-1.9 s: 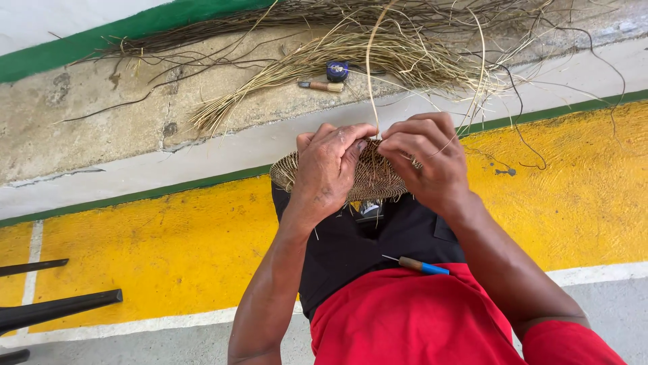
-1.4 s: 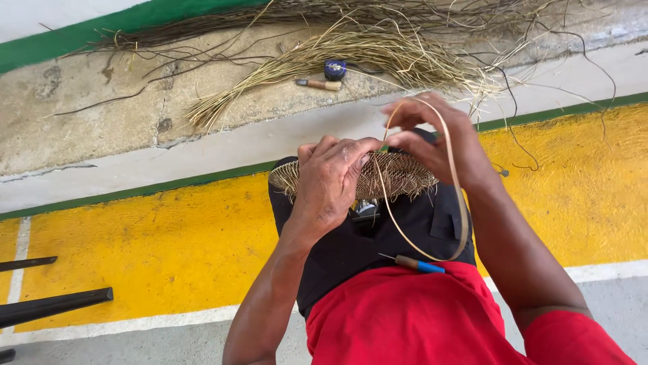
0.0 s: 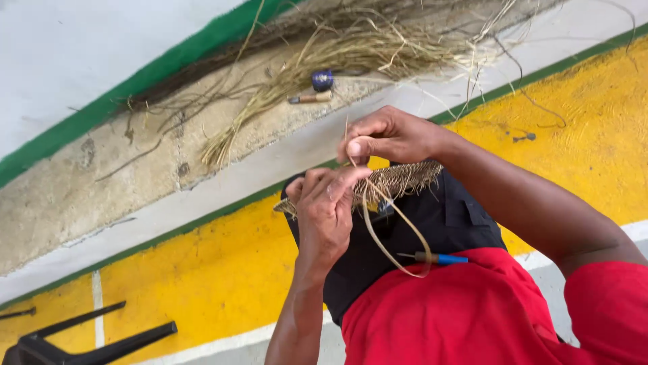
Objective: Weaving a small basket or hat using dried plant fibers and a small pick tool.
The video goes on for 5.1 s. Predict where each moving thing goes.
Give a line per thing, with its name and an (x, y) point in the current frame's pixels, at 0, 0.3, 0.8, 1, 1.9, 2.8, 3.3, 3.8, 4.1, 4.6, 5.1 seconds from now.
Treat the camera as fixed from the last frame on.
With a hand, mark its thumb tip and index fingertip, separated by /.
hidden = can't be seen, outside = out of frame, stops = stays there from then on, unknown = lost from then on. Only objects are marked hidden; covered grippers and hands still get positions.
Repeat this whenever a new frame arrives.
round woven fiber base: (362, 189) (363, 182) (365, 200) (369, 201) (365, 204) (349, 196) (357, 196) (360, 202) (364, 204) (365, 206) (370, 205)
long pale fiber strand: (405, 269) (354, 107) (378, 114) (376, 91) (373, 124) (351, 100) (356, 94) (376, 111) (429, 259) (424, 147) (402, 193)
left hand: (356, 183)/(367, 170) (356, 178)/(368, 165) (379, 167)/(392, 159) (377, 169)/(389, 163) (377, 155)/(379, 161) (359, 151)/(368, 137) (363, 151)/(373, 137) (365, 167)/(373, 147) (364, 185)/(381, 166) (362, 186)/(376, 164) (368, 196)/(379, 174)
right hand: (352, 139)/(344, 150) (352, 44)/(357, 60) (367, 54)/(376, 69) outside (419, 179)/(408, 181) (388, 154)/(393, 154) (393, 150)/(394, 149) (384, 166)/(388, 160) (397, 151)/(389, 147) (396, 76)/(405, 71) (386, 168)/(405, 174)

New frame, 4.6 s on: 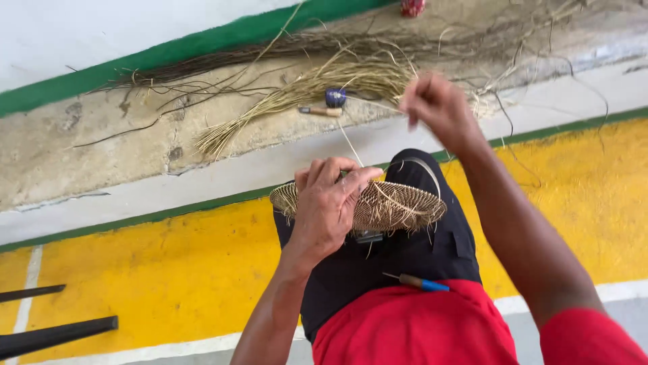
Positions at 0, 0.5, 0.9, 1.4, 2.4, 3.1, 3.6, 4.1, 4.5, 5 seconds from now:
round woven fiber base: (360, 205) (364, 204) (368, 200) (374, 202) (351, 167) (360, 193) (361, 198) (366, 196) (365, 200) (358, 205)
blue-handled pick tool: (419, 283) (419, 283) (419, 283) (419, 283) (414, 289) (404, 232) stops
long pale fiber strand: (417, 164) (394, 199) (375, 228) (376, 175) (348, 78) (350, 149) (359, 155) (357, 153) (366, 161) (367, 164)
left hand: (360, 186)/(378, 168) (363, 196)/(378, 178) (368, 191)/(378, 182) (367, 189)/(380, 182) (350, 125)/(331, 115) (367, 194)/(349, 186) (370, 203)/(358, 195) (373, 201)/(362, 193) (381, 204)/(366, 195) (379, 202)/(357, 197)
right hand: (404, 97)/(413, 94) (384, 174)/(400, 183) (366, 145)/(369, 152) (373, 150)/(372, 155) (417, 303)/(415, 284) (397, 241)/(382, 212) (403, 219)/(386, 203) (399, 226)/(390, 205) (397, 234)/(392, 203) (404, 233)/(394, 204)

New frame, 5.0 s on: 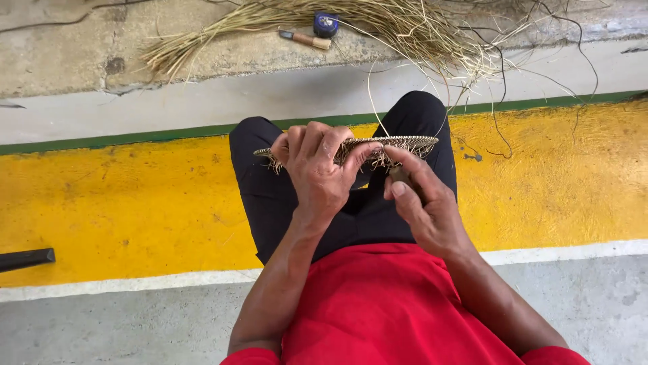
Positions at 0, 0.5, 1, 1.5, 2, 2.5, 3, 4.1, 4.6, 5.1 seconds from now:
round woven fiber base: (352, 146) (354, 144) (352, 146) (350, 147) (349, 149) (347, 150) (353, 146) (362, 138) stops
blue-handled pick tool: (399, 176) (399, 174) (392, 172) (385, 172) (380, 171) (375, 174) (407, 167) stops
long pale fiber strand: (371, 96) (378, 97) (376, 100) (377, 100) (380, 101) (383, 103) (409, 102) (405, 99) (404, 104) (412, 106)
left hand: (377, 145)/(353, 136) (377, 149)/(357, 141) (374, 148)/(354, 140) (371, 150)/(356, 136) (368, 154)/(353, 137) (366, 152)/(348, 143) (383, 140)/(369, 128) (372, 141)/(361, 130) (370, 143)/(361, 134) (368, 146)/(357, 135)
right hand: (398, 183)/(391, 150) (400, 184)/(391, 151) (395, 180)/(388, 149) (391, 178)/(383, 148) (389, 178)/(383, 148) (388, 182)/(383, 149) (402, 174)/(400, 139) (383, 177)/(384, 140) (382, 182)/(382, 145) (382, 182)/(381, 146)

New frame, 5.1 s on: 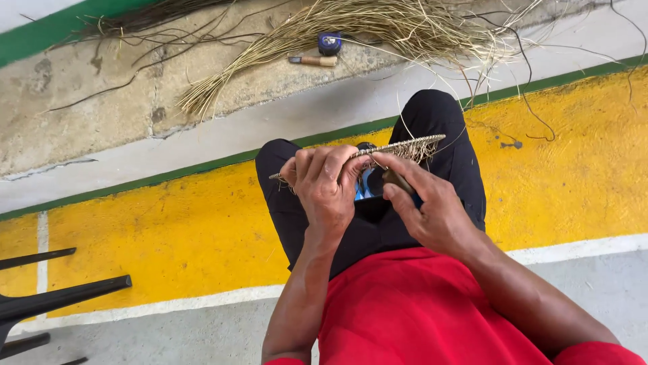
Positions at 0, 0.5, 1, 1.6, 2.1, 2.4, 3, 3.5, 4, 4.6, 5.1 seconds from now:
round woven fiber base: (360, 155) (359, 156) (356, 157) (350, 165) (355, 161) (357, 161) (354, 160) (356, 163) (356, 163) (356, 162) (354, 167)
long pale fiber strand: (401, 114) (399, 111) (404, 109) (411, 110) (415, 104) (414, 105) (412, 106) (415, 110) (419, 107) (420, 105) (420, 111)
right hand: (386, 192)/(379, 158) (385, 191)/(376, 156) (384, 191)/(376, 156) (402, 179)/(390, 151) (399, 184)/(393, 147) (397, 187)/(391, 152) (390, 189)/(383, 155) (390, 194)/(383, 159) (391, 196)/(382, 161) (386, 194)/(378, 160) (386, 198)/(375, 162)

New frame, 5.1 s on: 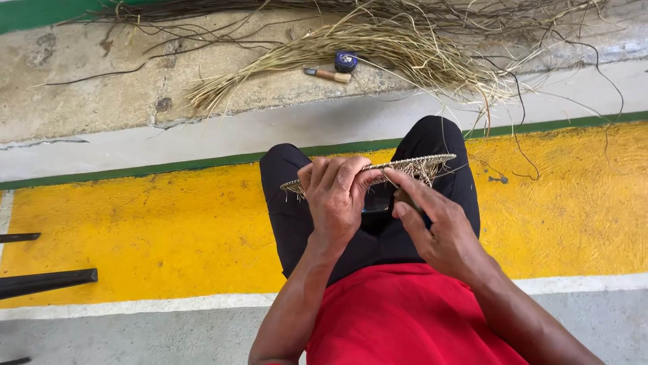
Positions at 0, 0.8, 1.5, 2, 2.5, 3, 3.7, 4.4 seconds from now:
blue-handled pick tool: (403, 198) (413, 184) (417, 193) (414, 194) (409, 195) (408, 197) (405, 198) (397, 192)
long pale fiber strand: (442, 127) (440, 128) (448, 132) (447, 131) (446, 127) (448, 129) (449, 129) (451, 137)
right hand: (397, 207)/(391, 171) (417, 193)/(407, 165) (406, 201)/(402, 169) (402, 202)/(401, 168) (402, 200)/(396, 167) (399, 202)/(394, 167) (392, 201)/(387, 170) (393, 199)/(387, 170)

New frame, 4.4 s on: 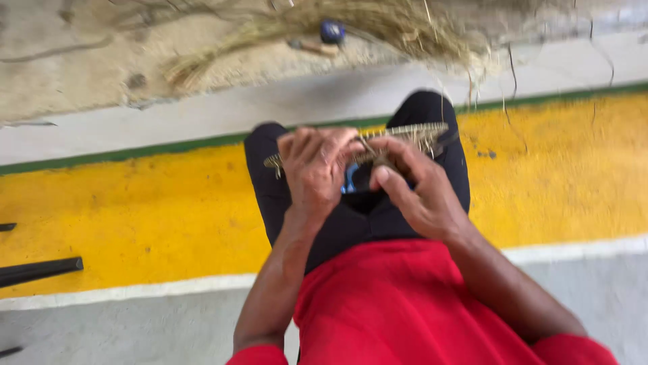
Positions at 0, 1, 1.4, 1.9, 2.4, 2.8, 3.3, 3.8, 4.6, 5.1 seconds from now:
round woven fiber base: (360, 145) (359, 128) (362, 134) (359, 159) (359, 152) (346, 148) (344, 134) (346, 139) (355, 139) (356, 144)
blue-handled pick tool: (385, 164) (408, 248) (413, 241) stops
long pale fiber strand: (441, 103) (396, 24) (396, 43) (390, 119) (463, 109) (478, 78) (426, 77) (375, 76) (400, 82) (410, 78)
left hand: (363, 144)/(353, 130) (269, 113)/(264, 108) (265, 122)/(264, 114) (363, 159)/(355, 137) (389, 140)/(388, 129) (394, 121)/(392, 109) (392, 107)/(392, 96) (391, 112)/(385, 108) (376, 121)/(391, 94) (367, 126)/(395, 96)
right hand: (380, 173)/(374, 142) (405, 232)/(399, 217) (456, 104)/(447, 95) (413, 161)/(411, 151) (414, 104)/(408, 107) outside outside (394, 163)/(390, 157) (390, 130)/(399, 123) (390, 135)/(397, 122)

